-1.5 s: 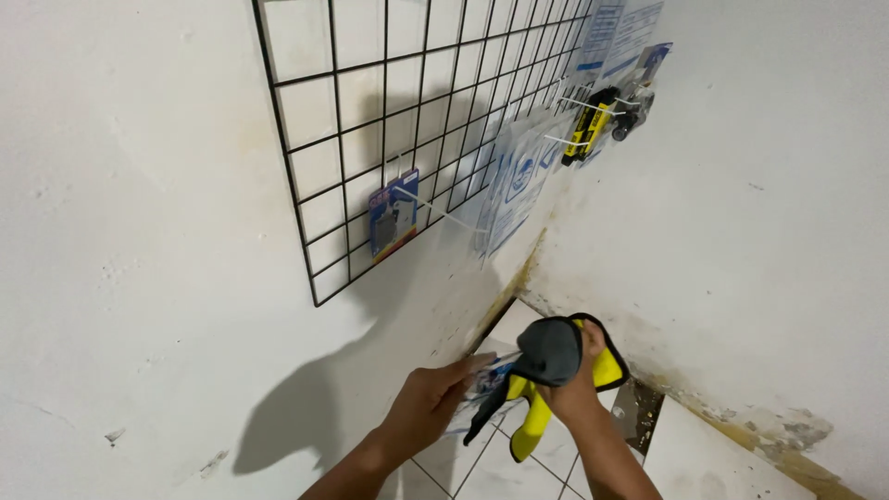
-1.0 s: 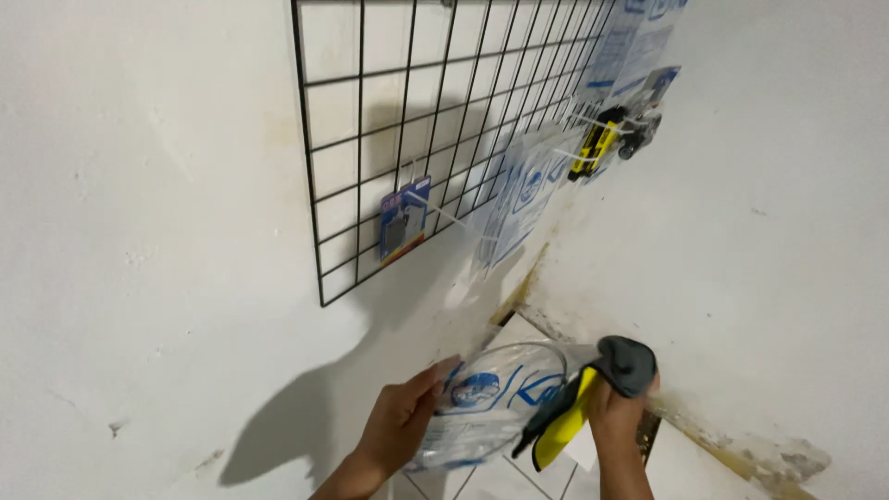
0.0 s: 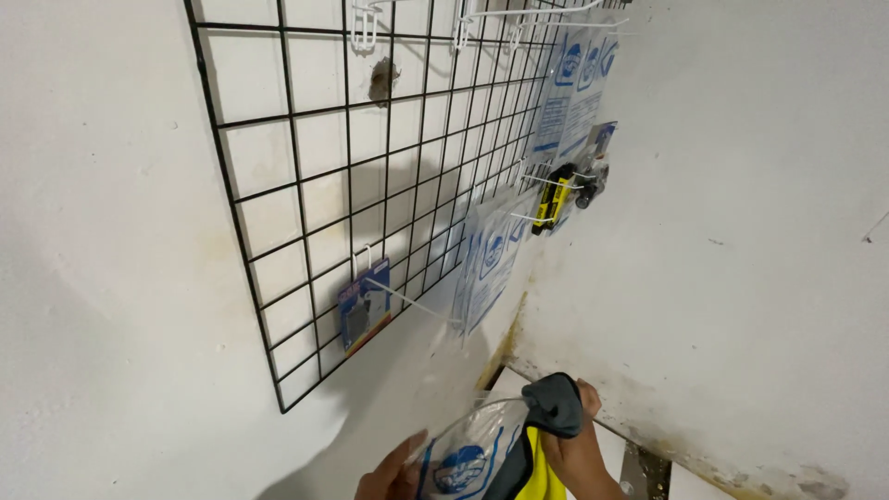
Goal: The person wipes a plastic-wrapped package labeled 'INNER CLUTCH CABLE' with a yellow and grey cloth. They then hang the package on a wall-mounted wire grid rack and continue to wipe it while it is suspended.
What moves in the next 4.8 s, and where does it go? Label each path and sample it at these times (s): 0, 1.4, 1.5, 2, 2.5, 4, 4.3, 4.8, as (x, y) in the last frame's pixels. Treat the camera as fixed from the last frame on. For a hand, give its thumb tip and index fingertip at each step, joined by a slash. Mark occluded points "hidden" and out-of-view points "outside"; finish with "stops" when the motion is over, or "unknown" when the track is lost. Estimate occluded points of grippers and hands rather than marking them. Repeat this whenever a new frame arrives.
clear plastic clutch cable package with blue print: (475, 465) (487, 484) (488, 485) (485, 499) outside (416, 486) (461, 484) (454, 481)
yellow and grey cloth: (539, 444) (551, 481) (557, 480) (548, 498) (528, 497) outside outside outside
left hand: (427, 476)/(426, 437) (399, 431)/(432, 431) (405, 434)/(437, 434) (434, 448)/(427, 406) (508, 439)/(507, 438) (506, 454)/(505, 450) (470, 430)/(468, 427) (403, 402)/(400, 397)
right hand: (542, 421)/(535, 399) (577, 451)/(563, 439) (583, 453)/(567, 443) (563, 465)/(545, 451) (538, 479)/(520, 456) (525, 486)/(522, 468) outside/(541, 479) (565, 499)/(549, 470)

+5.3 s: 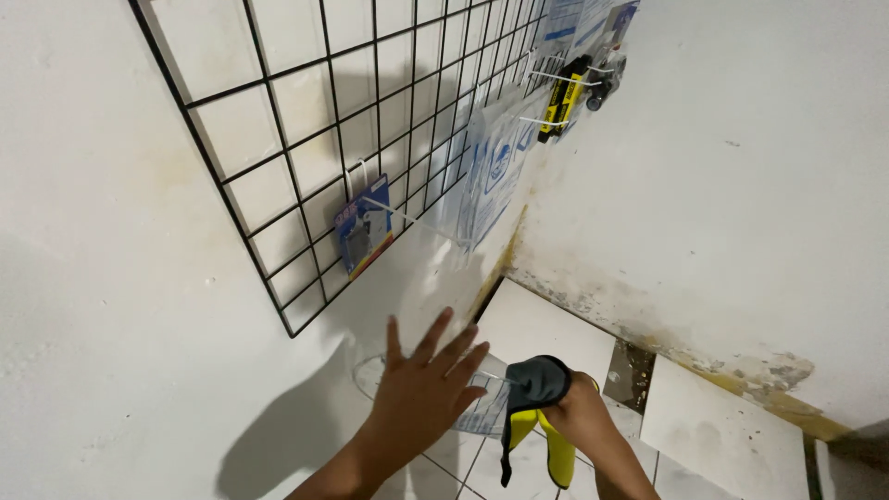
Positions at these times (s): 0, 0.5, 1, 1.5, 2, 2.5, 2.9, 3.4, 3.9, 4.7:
clear plastic clutch cable package with blue print: (479, 399) (454, 422) (457, 406) (432, 419) (465, 405) (459, 422) (472, 410) (463, 429) (450, 410) (392, 368)
yellow and grey cloth: (538, 407) (537, 419) (512, 411) (506, 422) (510, 418) (514, 428) (535, 415) (539, 426) (515, 404) (505, 377)
left hand: (480, 386)/(480, 341) (461, 386)/(459, 392) (452, 390)/(454, 382) (481, 378)/(478, 376) (473, 381)/(473, 377) (467, 387)/(466, 383) (428, 391)/(426, 393) (392, 402)/(388, 357) (498, 381)/(503, 364) (493, 352)/(493, 350)
right hand: (546, 406)/(536, 391) (548, 408)/(540, 388) (522, 400)/(518, 371) (509, 408)/(503, 385) (523, 412)/(518, 384) (528, 416)/(518, 394) (547, 413)/(540, 392) (546, 406)/(541, 381) (509, 396)/(506, 374) (511, 374)/(504, 350)

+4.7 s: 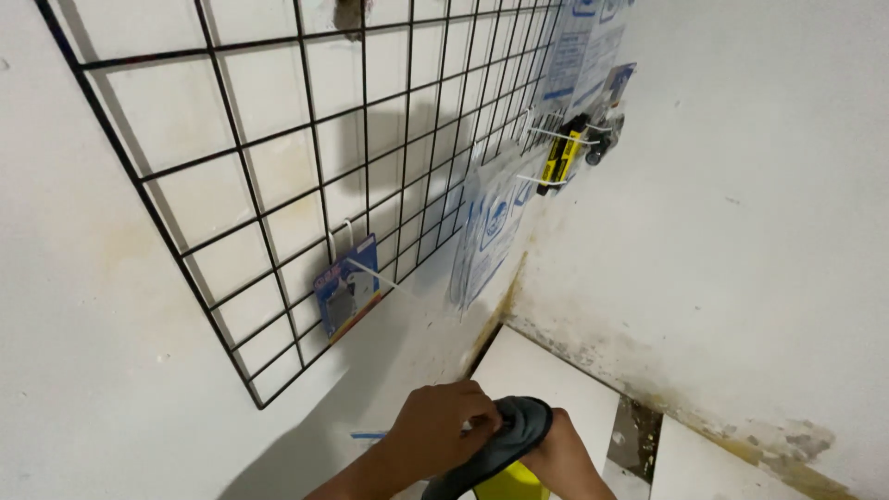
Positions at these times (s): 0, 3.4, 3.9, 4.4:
clear plastic clutch cable package with blue print: (382, 439) (504, 444) (512, 420) (542, 374)
yellow and grey cloth: (506, 451) (574, 444) (554, 443) (529, 442)
left hand: (492, 428)/(492, 425) (428, 394)/(451, 364) (432, 387)/(445, 349) (443, 424)/(460, 385)
right hand: (512, 448)/(505, 419) (594, 460)/(587, 429) unknown

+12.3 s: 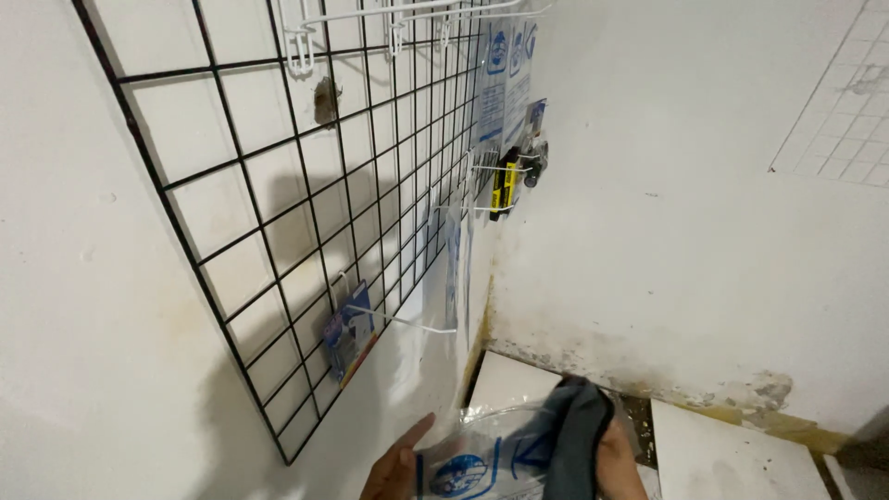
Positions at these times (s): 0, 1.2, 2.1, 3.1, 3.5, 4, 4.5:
clear plastic clutch cable package with blue print: (503, 479) (503, 467) (568, 290) (568, 194) (584, 154) (578, 109) (551, 104)
yellow and grey cloth: (574, 442) (583, 452) (610, 286) (593, 197) (609, 160) (603, 120) (573, 118)
left hand: (405, 449)/(433, 425) (413, 411)/(442, 396) (513, 244)/(522, 231) (547, 149)/(545, 143) (577, 107)/(575, 94) (590, 56)/(589, 43) (568, 51)/(565, 41)
right hand: (588, 456)/(580, 457) (605, 415)/(596, 419) (631, 243)/(624, 248) (611, 153)/(605, 158) (626, 106)/(623, 122) (620, 60)/(613, 75) (583, 51)/(576, 64)

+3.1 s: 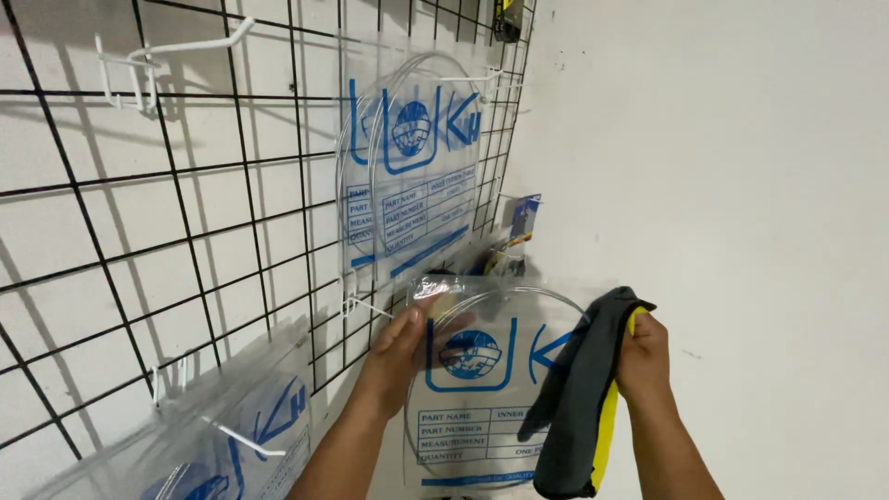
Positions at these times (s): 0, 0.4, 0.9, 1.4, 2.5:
clear plastic clutch cable package with blue print: (503, 386) (541, 320) (559, 249) (535, 240) (502, 264)
yellow and grey cloth: (583, 392) (616, 330) (628, 265) (595, 258) (550, 280)
left hand: (415, 314)/(447, 299) (482, 248)/(500, 228) (529, 175)/(540, 159) (517, 171)/(524, 160) (480, 210)/(472, 212)
right hand: (616, 321)/(605, 327) (641, 248)/(637, 272) (644, 183)/(637, 203) (602, 174)/(596, 191) (547, 209)/(544, 223)

